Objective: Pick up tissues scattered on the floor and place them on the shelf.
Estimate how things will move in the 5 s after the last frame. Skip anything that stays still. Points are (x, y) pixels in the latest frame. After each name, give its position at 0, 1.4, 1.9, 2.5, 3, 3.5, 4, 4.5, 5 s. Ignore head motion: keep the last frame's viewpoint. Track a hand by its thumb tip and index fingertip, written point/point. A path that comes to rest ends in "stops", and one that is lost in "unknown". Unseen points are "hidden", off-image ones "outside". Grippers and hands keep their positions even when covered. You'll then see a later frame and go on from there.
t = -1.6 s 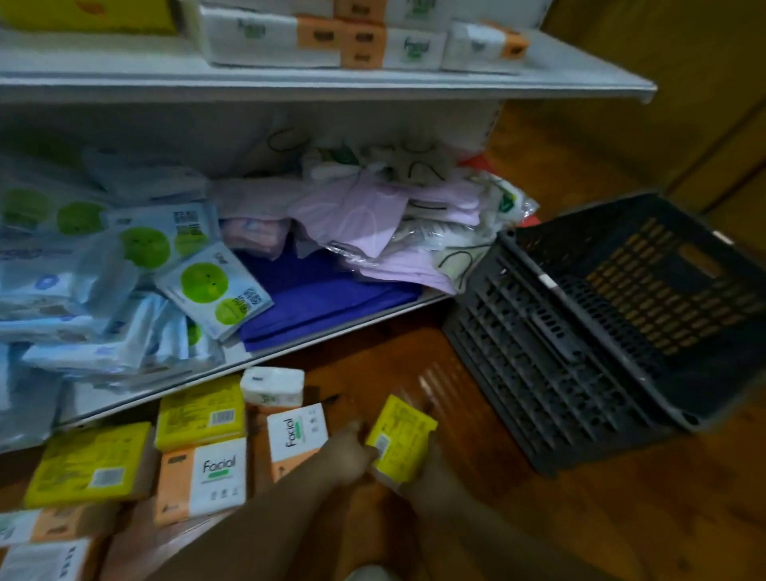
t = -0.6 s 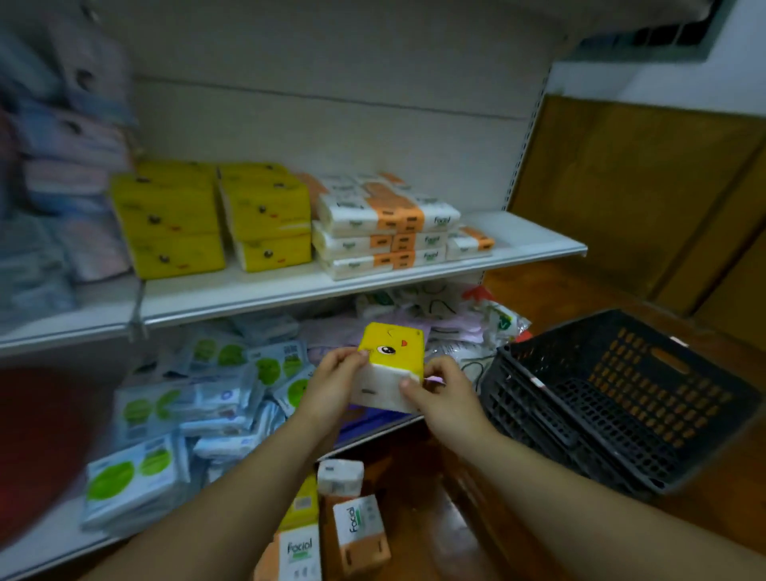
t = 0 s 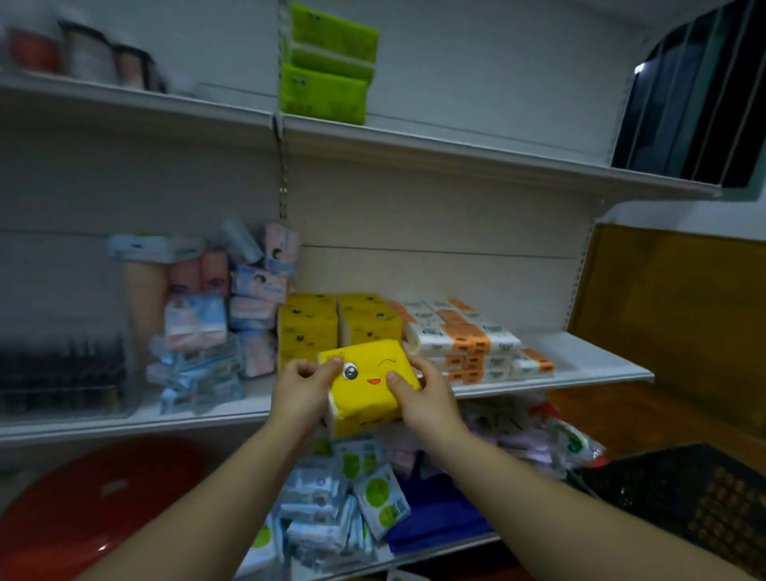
yellow smiley tissue pack: (367, 383) (313, 377) stops
white and orange Facial tissue pack: outside outside outside outside (403, 418) (508, 379) (557, 354) (505, 335) (483, 322)
left hand: (341, 355)/(323, 367) outside/(320, 555) unknown
right hand: (386, 372)/(397, 354) outside/(376, 574) unknown

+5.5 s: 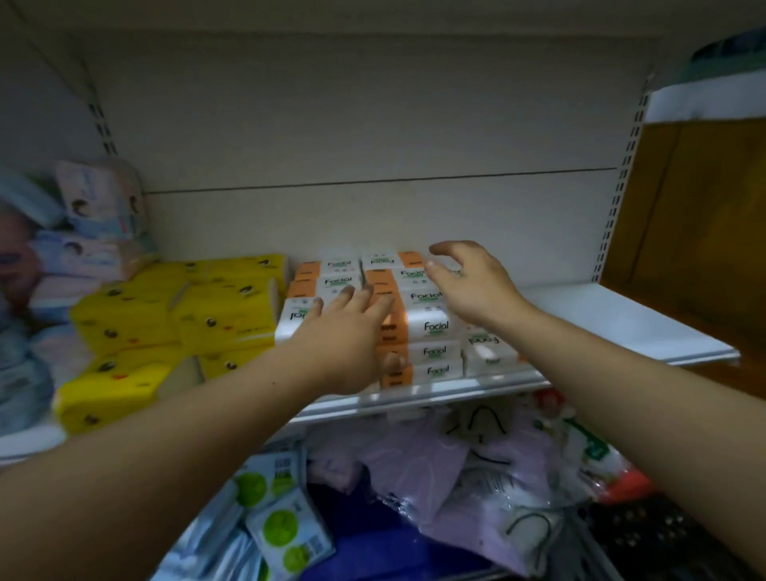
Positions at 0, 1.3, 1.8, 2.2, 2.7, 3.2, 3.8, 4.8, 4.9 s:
white and orange Facial tissue pack: hidden outside outside (298, 533) (442, 371) (497, 316) (463, 286) hidden hidden
left hand: (405, 349)/(393, 282) outside outside (272, 529)/(272, 483) (426, 386)/(414, 368) (445, 341)/(440, 287) (428, 340)/(428, 281) outside outside
right hand: (427, 255)/(427, 241) outside outside (336, 519)/(349, 482) (457, 427)/(445, 364) (514, 323)/(501, 298) (477, 305)/(468, 265) outside outside

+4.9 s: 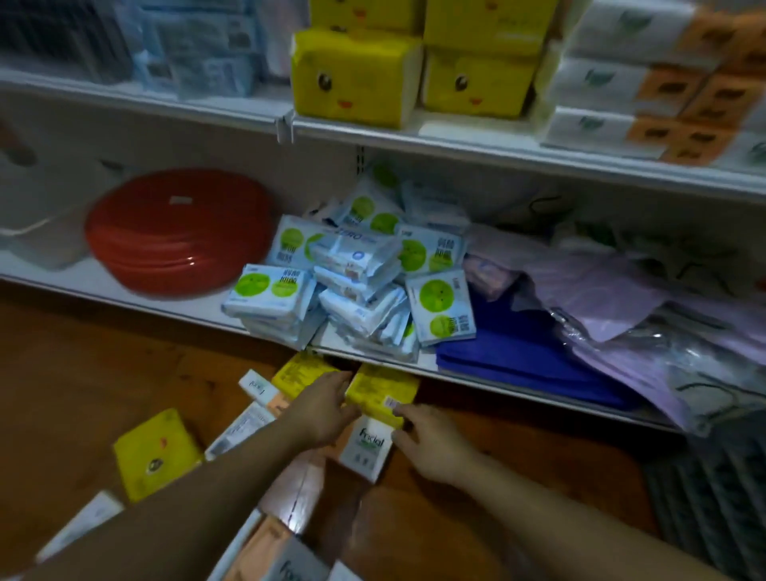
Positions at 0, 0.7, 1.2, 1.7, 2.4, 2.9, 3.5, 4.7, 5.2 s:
white and orange Facial tissue pack: (361, 446) (367, 460) (422, 291) outside outside outside stops
yellow smiley tissue pack: (383, 392) (383, 392) (383, 392) (383, 392) (383, 392) (383, 392) (382, 397) (396, 403) (472, 197)
left hand: (365, 403)/(354, 374) (358, 447)/(349, 396) (388, 320)/(372, 284) (636, 156)/(706, 70) outside (640, 181)/(628, 132) (370, 401)/(361, 375) (375, 389)/(367, 343) (430, 197)/(425, 114)
right hand: (389, 428)/(390, 404) (383, 477)/(385, 445) (453, 319)/(452, 311) (683, 180)/(718, 81) outside outside (399, 412)/(402, 389) (407, 411)/(419, 382) (514, 225)/(576, 113)

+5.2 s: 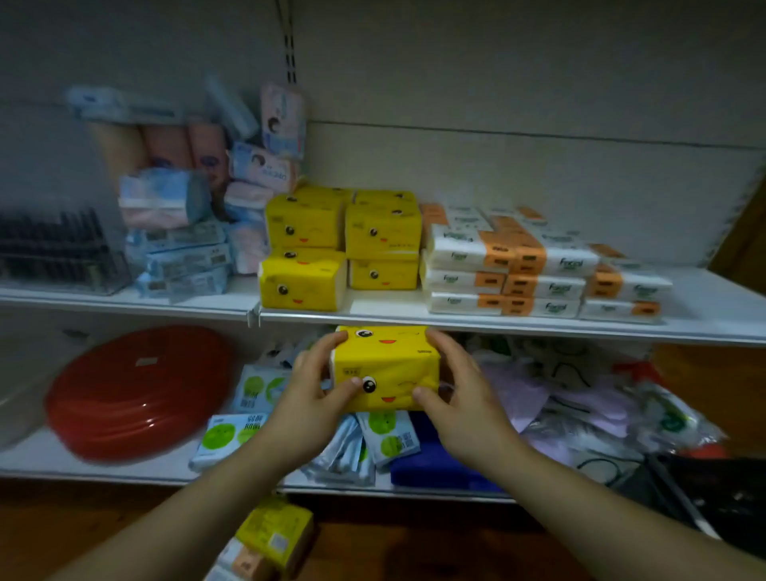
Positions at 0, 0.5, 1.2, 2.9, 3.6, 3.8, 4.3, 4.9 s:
yellow smiley tissue pack: (384, 368) (380, 300) (381, 285) stops
white and orange Facial tissue pack: outside outside outside outside (170, 493) (149, 460) (188, 387) (597, 252)
left hand: (359, 373)/(349, 329) (348, 305)/(335, 282) (338, 361)/(326, 313) outside (160, 489)/(155, 467) (143, 467)/(124, 433) (204, 397)/(164, 342) (549, 283)/(535, 230)
right hand: (412, 384)/(425, 330) (416, 310)/(410, 280) (359, 371)/(364, 337) outside (214, 464)/(207, 454) (200, 429)/(212, 393) (253, 370)/(279, 291) (556, 304)/(562, 237)

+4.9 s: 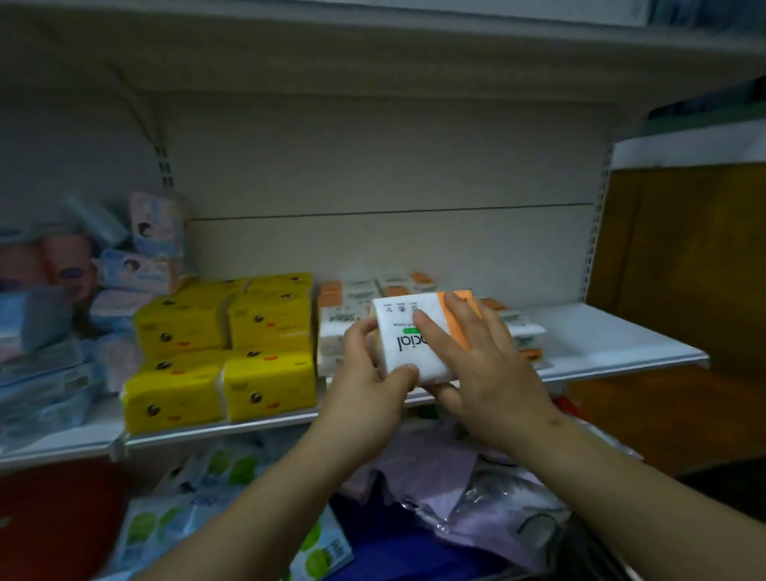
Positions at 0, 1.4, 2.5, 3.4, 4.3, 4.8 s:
white and orange Facial tissue pack: (429, 335) (460, 278) hidden hidden hidden (461, 284)
white and orange Facial tissue pack: outside outside outside outside (51, 519) (369, 324)
left hand: (413, 362)/(389, 313) (441, 329)/(424, 295) outside outside outside (342, 344)/(325, 311)
right hand: (427, 379)/(421, 312) (463, 284)/(455, 261) outside outside (64, 569)/(55, 492) (377, 358)/(357, 315)

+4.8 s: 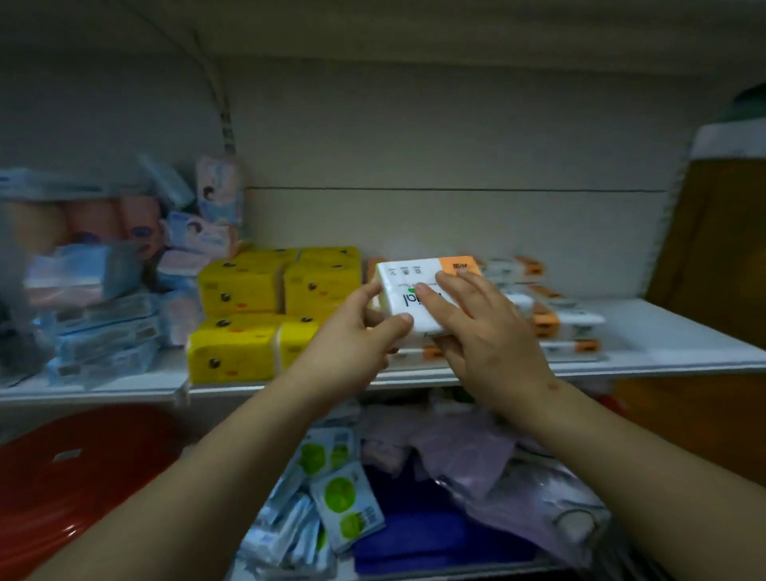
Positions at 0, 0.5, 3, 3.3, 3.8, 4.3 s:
white and orange Facial tissue pack: (431, 295) (580, 291) hidden hidden hidden (510, 293)
white and orange Facial tissue pack: hidden hidden outside outside (125, 518) (321, 343)
left hand: (406, 311)/(387, 279) (501, 321)/(505, 278) outside outside (111, 525)/(99, 546) (309, 368)/(279, 333)
right hand: (439, 329)/(420, 285) (568, 298)/(558, 272) outside outside (160, 529)/(172, 458) (330, 392)/(334, 309)

